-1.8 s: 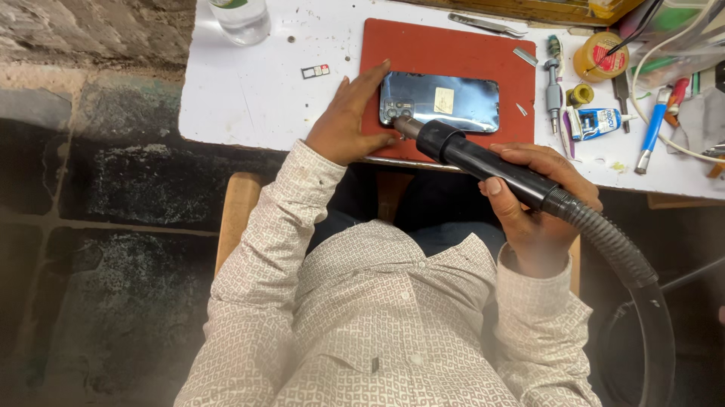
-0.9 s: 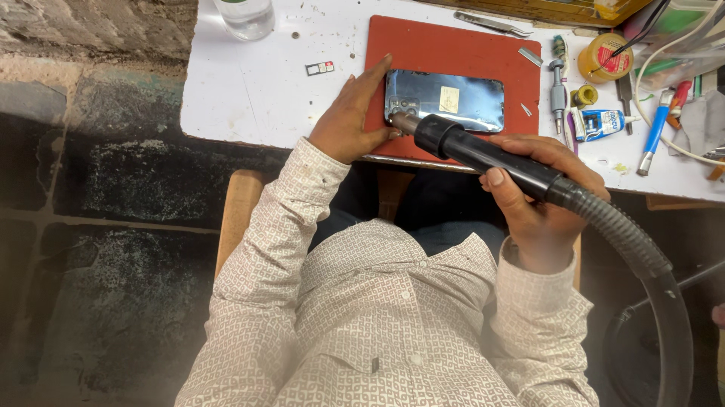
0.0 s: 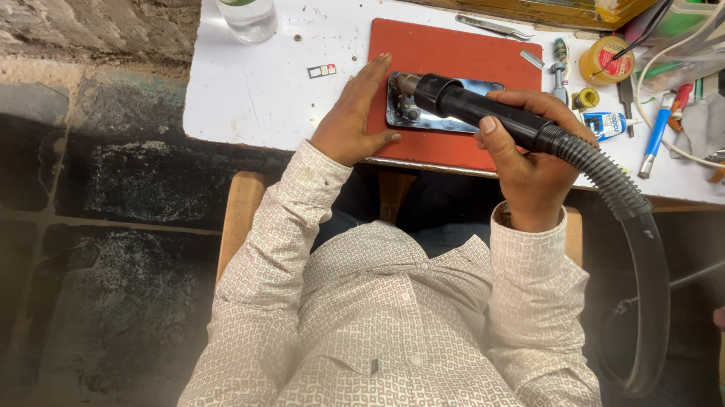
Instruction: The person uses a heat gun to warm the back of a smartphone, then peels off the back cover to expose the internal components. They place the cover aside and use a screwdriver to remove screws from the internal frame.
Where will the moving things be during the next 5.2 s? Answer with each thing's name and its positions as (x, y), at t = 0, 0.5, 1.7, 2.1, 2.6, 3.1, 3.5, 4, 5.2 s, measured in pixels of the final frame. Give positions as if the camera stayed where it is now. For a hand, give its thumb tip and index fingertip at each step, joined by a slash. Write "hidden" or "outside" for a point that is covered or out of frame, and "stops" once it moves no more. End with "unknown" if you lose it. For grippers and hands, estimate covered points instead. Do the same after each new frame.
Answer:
black heat gun with hose: (485, 111) (497, 108) (541, 118) (555, 122) (578, 129) (586, 166) (577, 177) (537, 170) (560, 176)
left hand: (400, 140)/(387, 56) (405, 140)/(387, 66) (405, 127)/(386, 70) (403, 127)/(382, 70) (398, 127)/(379, 70) (398, 129)/(378, 70) (399, 129)/(379, 69) (384, 135)/(381, 68) (382, 132)/(382, 66)
right hand: (485, 118)/(501, 98) (502, 112)/(518, 96) (550, 123)/(571, 109) (569, 126)/(586, 120) (592, 136)/(615, 128) (607, 167)/(628, 159) (593, 184)/(617, 172) (550, 177)/(565, 166) (574, 181)/(594, 174)

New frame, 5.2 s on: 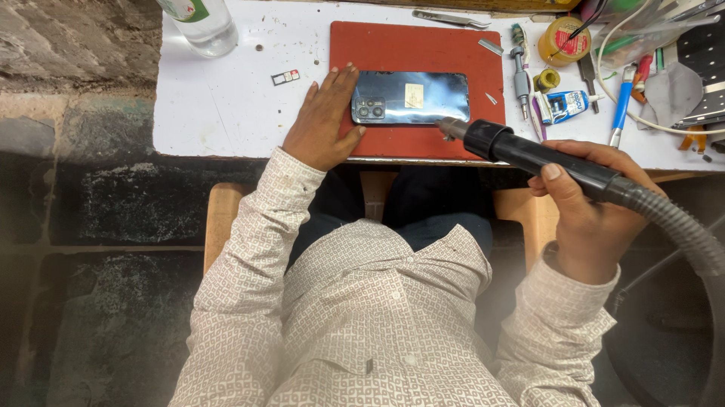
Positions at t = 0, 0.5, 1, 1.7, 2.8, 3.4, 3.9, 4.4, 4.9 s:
black heat gun with hose: (532, 157) (558, 160) (512, 155) (457, 147) (445, 126) (483, 144) (451, 140) (441, 116) (462, 144)
left hand: (362, 132)/(354, 67) (360, 131)/(352, 68) (361, 131)/(353, 68) (343, 123)/(352, 69) (341, 123)/(349, 63) stops
right hand: (546, 161)/(565, 152) (578, 168)/(600, 154) (521, 161)/(535, 150) (465, 154)/(476, 133) (446, 132)/(458, 112) (490, 150)/(504, 136) (456, 146)/(466, 125) (443, 122)/(456, 100) (469, 150)/(481, 127)

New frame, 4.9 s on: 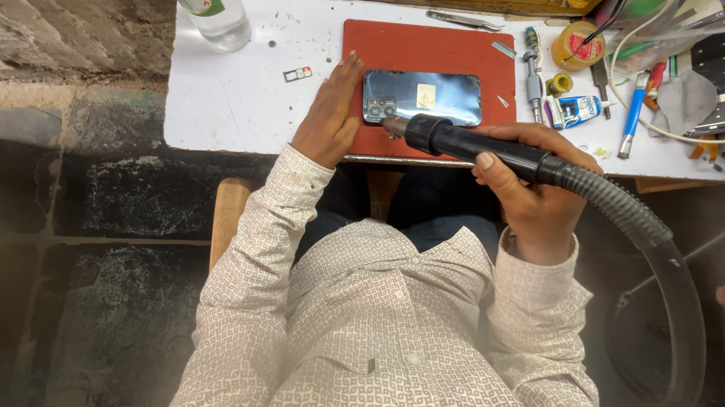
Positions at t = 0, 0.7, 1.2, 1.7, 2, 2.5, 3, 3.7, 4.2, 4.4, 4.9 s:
black heat gun with hose: (472, 146) (525, 156) (541, 161) (554, 165) (558, 164) (566, 164) (522, 160) (512, 158) (563, 157) (565, 146) (563, 113)
left hand: (345, 120)/(356, 60) (342, 121)/(352, 61) (396, 129)/(393, 99) (404, 125)/(399, 73) (404, 124)/(392, 68) (404, 123)/(393, 68) (394, 113)/(391, 69) (377, 94)/(376, 60) (375, 97)/(371, 60) (374, 100)/(370, 59) (369, 131)/(349, 55)
right hand: (480, 153)/(492, 130) (537, 162)/(553, 151) (556, 167)/(571, 158) (570, 170)/(587, 163) (575, 169)/(591, 161) (582, 167)/(598, 162) (531, 167)/(548, 150) (521, 164)/(534, 153) (581, 162)/(596, 158) (581, 149)/(598, 144) (579, 114)/(600, 104)

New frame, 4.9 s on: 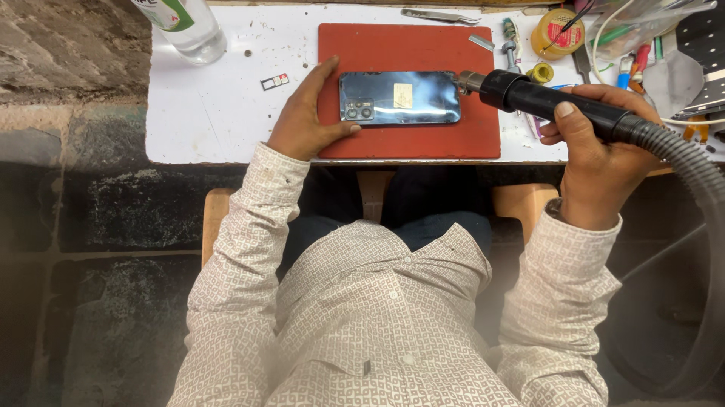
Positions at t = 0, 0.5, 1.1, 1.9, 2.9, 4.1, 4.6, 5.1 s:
blue smartphone with white sticker: (400, 98) (400, 98) (400, 98) (400, 98) (400, 98) (384, 100) (387, 99) (395, 96)
black heat gun with hose: (548, 103) (527, 93) (476, 89) (436, 86) (544, 151) outside outside hidden
left hand: (358, 132)/(332, 58) (362, 134)/(340, 59) (367, 135)/(344, 57) (370, 136)/(346, 54) (370, 135)/(353, 63) (336, 131)/(329, 71) (336, 138)/(329, 74) (350, 142)/(344, 73)
right hand: (564, 103)/(584, 91) (540, 91)/(561, 78) (488, 86)/(503, 72) (445, 86)/(457, 71) (567, 163)/(581, 143) outside outside outside

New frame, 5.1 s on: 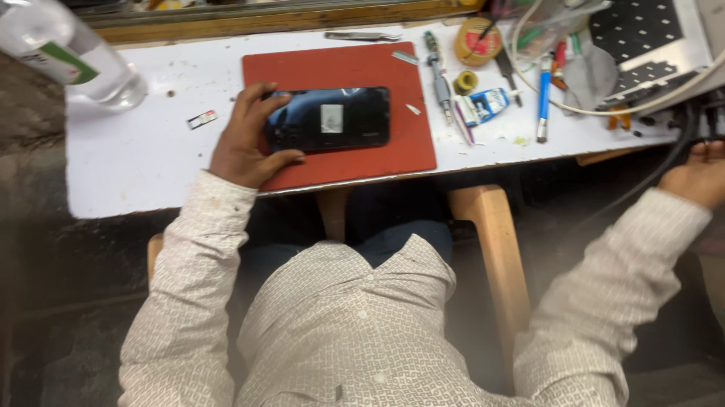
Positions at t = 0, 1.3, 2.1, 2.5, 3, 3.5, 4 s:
blue smartphone with white sticker: (327, 119) (340, 99) (331, 118) (336, 117) (342, 115) (334, 106) (353, 87)
left hand: (303, 163)/(286, 97) (307, 120)/(280, 72) (300, 113)/(286, 84) (305, 114)/(288, 81) (311, 106)/(299, 83) (301, 107)/(292, 98) (350, 131)/(335, 106)
right hand: (701, 114)/(705, 106) (393, 99)/(396, 77) (444, 98)/(447, 87) (429, 106)/(431, 102) (442, 95)/(447, 93) (411, 123)/(413, 119) (387, 85)/(391, 73)

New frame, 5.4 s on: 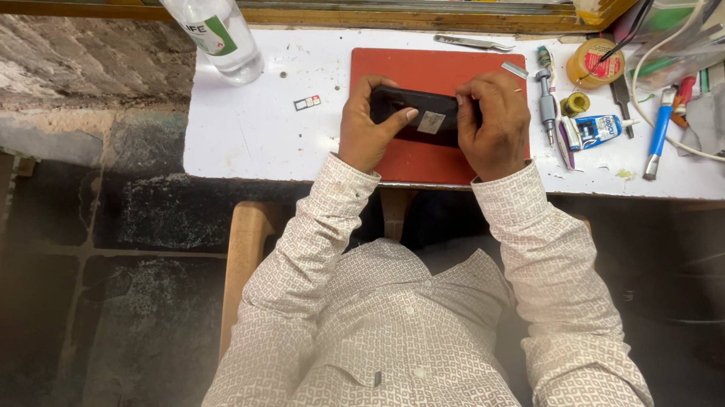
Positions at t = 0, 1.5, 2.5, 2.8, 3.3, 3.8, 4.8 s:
blue smartphone with white sticker: (428, 118) (432, 113) (435, 112) (433, 110) (450, 117) (456, 118) (449, 118)
left hand: (414, 111)/(397, 90) (420, 109)/(404, 87) (421, 109)/(407, 86) (422, 108)/(408, 86) (423, 109)/(408, 81) (442, 120)/(436, 92) (438, 123)/(433, 95)
right hand: (461, 90)/(465, 90) (453, 102)/(446, 93) (457, 106)/(455, 105) (457, 106)/(458, 104) (460, 92)/(452, 88) (457, 90)/(448, 80) (471, 93)/(457, 94)

